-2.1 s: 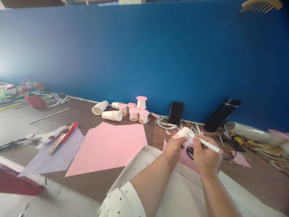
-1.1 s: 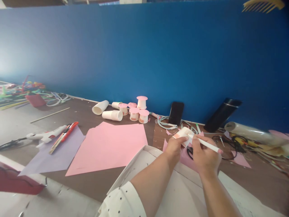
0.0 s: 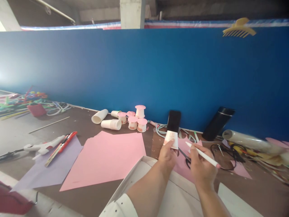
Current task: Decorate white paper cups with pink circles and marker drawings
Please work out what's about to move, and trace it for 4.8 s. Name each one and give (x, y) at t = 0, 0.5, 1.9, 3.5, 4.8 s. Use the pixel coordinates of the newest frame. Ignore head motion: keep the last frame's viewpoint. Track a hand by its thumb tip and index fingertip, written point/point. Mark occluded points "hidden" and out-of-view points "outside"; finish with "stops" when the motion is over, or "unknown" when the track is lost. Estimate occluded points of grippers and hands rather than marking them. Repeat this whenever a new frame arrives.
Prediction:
white paper cup with marker drawings: (172, 139) (172, 139) (176, 142) (182, 142) (182, 142)
white marker with pink tip: (203, 155) (200, 155) (200, 156) (194, 154) (200, 152)
left hand: (173, 139)/(171, 137) (173, 139)/(171, 137) (177, 142)/(176, 141) (184, 146)/(181, 144) (188, 145)/(187, 139)
right hand: (192, 146)/(193, 145) (190, 146)/(190, 146) (194, 147)/(191, 149) (186, 148)/(185, 146) (191, 145)/(190, 143)

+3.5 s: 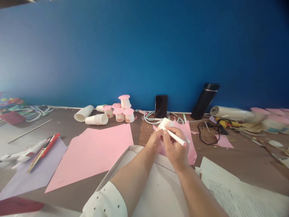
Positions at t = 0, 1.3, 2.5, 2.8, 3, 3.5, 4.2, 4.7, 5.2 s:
white marker with pink tip: (174, 136) (181, 133) stops
left hand: (168, 129)/(166, 128) (170, 128)/(170, 122) (170, 129)/(170, 122) (170, 129)/(171, 123) (171, 129)/(171, 123) (170, 128)/(169, 122) stops
right hand: (166, 132)/(166, 129) (172, 127)/(172, 126) stops

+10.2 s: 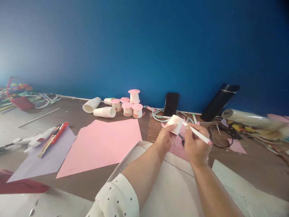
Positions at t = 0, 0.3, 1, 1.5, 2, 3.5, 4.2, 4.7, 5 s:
white paper cup with marker drawings: (175, 124) (175, 123) (174, 121) (172, 120) (172, 120) (161, 121) (158, 121) stops
left hand: (177, 125)/(176, 120) (174, 121)/(175, 119) (186, 133)/(181, 127) (183, 134)/(180, 129) (183, 134)/(180, 127) (166, 127)/(165, 123) (163, 128)/(160, 121) unknown
right hand: (188, 127)/(188, 124) (188, 127)/(188, 124) (190, 127)/(191, 125) (190, 127)/(191, 124) (192, 126)/(193, 125) (194, 124)/(195, 129) (192, 125)/(192, 127) stops

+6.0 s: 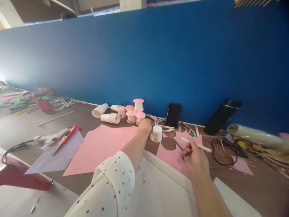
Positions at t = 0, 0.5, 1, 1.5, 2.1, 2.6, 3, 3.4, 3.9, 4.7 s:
white marker with pink tip: (196, 145) (198, 145) (196, 144) (196, 145) (194, 146) (194, 147) (191, 147) (190, 146) (188, 148) (211, 154)
pink marker cap: hidden hidden hidden (156, 112) (175, 138) (174, 138) (174, 139) (174, 140) (175, 141) hidden
left hand: (152, 121)/(151, 122) (151, 122)/(149, 123) (152, 123)/(150, 123) (155, 113)/(155, 113) (175, 137)/(174, 137) (173, 137)/(173, 137) (173, 138)/(173, 138) (175, 138)/(177, 141) (175, 139)/(175, 142) (170, 138)/(168, 135)
right hand: (190, 137)/(189, 141) (189, 137)/(189, 141) (188, 138)/(188, 141) (187, 137)/(187, 141) (187, 136)/(187, 139) (186, 136)/(186, 139) (183, 136)/(183, 141) (184, 136)/(183, 141) (180, 138)/(180, 142) (207, 138)/(202, 144)

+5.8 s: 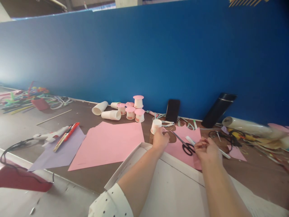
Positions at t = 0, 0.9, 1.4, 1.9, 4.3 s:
black scissors: (185, 145) (185, 145) (185, 145) (185, 145) (192, 138)
left hand: (168, 135)/(168, 130) (168, 136)/(167, 133) (167, 136)/(167, 131) (159, 125)/(155, 116) (166, 147)/(160, 138)
right hand: (205, 138)/(207, 140) (201, 138)/(208, 139) (199, 139)/(203, 137) (192, 135)/(192, 134) (197, 133)/(196, 134)

